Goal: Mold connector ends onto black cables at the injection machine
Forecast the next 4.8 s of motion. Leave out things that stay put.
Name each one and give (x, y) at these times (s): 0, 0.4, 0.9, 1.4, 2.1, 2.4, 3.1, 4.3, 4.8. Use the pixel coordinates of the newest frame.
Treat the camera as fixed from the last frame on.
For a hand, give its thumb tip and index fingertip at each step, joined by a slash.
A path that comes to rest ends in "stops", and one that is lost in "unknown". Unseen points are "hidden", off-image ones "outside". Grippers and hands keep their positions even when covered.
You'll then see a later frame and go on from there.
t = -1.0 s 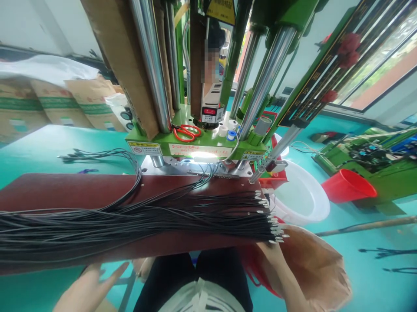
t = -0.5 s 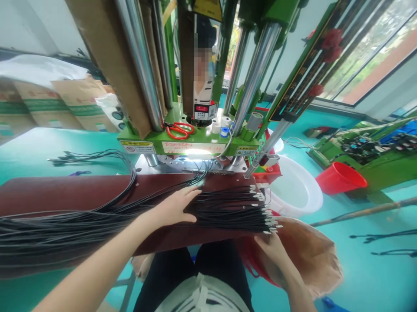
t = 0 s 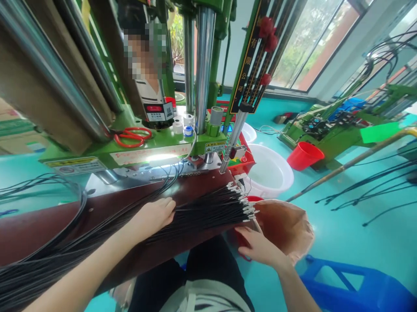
bunch of black cables with bare metal plugs: hidden hidden (202, 207) (219, 206) (246, 177) (236, 202) (191, 218) (201, 223) (200, 217)
metal connector holder bar: hidden hidden hidden hidden hidden hidden (197, 172) (214, 183) (218, 180)
left hand: (173, 209)/(170, 213) (156, 200)/(158, 196) (165, 240)/(170, 232) (228, 206)/(225, 214) (257, 179)/(251, 186) (246, 194)/(245, 203) (197, 202)/(199, 204) (217, 202)/(213, 208) (211, 194)/(211, 200)

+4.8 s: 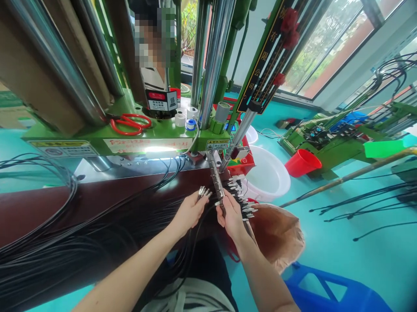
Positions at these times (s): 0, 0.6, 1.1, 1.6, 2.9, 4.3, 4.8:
bunch of black cables with bare metal plugs: (194, 217) (195, 220) (194, 222) (192, 223) (192, 228) stops
metal connector holder bar: (216, 180) (208, 182) (205, 181) (203, 183) (198, 186) (195, 189) (194, 191)
left hand: (209, 194)/(207, 201) (207, 196)/(205, 203) (205, 194)/(200, 203) (192, 188)/(194, 194) (173, 183)/(176, 188) (178, 184)/(172, 200) (180, 186)/(176, 202)
right hand: (224, 196)/(219, 188) (216, 199)/(213, 190) (216, 198)/(212, 191) (215, 200)/(210, 192) (212, 201)/(208, 194) (212, 204)/(206, 196) (212, 209)/(205, 198)

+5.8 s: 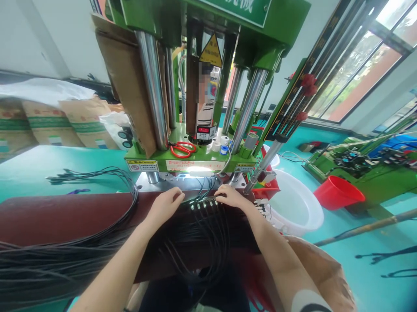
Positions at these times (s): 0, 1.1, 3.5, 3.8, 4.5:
bunch of black cables with molded ends: (194, 197) (194, 197) (194, 197) (194, 197) (194, 184)
left hand: (184, 195)/(181, 200) (186, 196)/(184, 201) (187, 195)/(186, 199) (186, 196)/(184, 199) (201, 172)/(196, 172)
right hand: (217, 198)/(214, 198) (219, 192)/(217, 195) (189, 154)/(191, 150) unknown

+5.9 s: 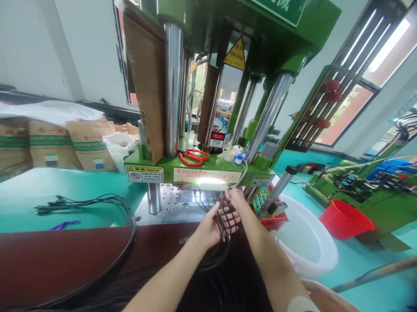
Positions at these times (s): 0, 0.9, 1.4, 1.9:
bunch of black cables with bare metal plugs: (218, 272) (218, 272) (218, 272) (219, 282)
bunch of black cables with molded ends: (220, 234) outside (71, 209) (102, 215)
metal connector holder bar: (190, 239) (190, 239) (190, 239) (214, 251)
metal connector holder bar: (232, 208) (213, 213) (210, 218) (207, 220)
left hand: (220, 205)/(229, 209) outside (74, 200)/(66, 201) (165, 249)/(168, 246)
right hand: (229, 179)/(225, 183) (235, 202)/(233, 205) (235, 220)/(232, 218) (236, 233)/(227, 231)

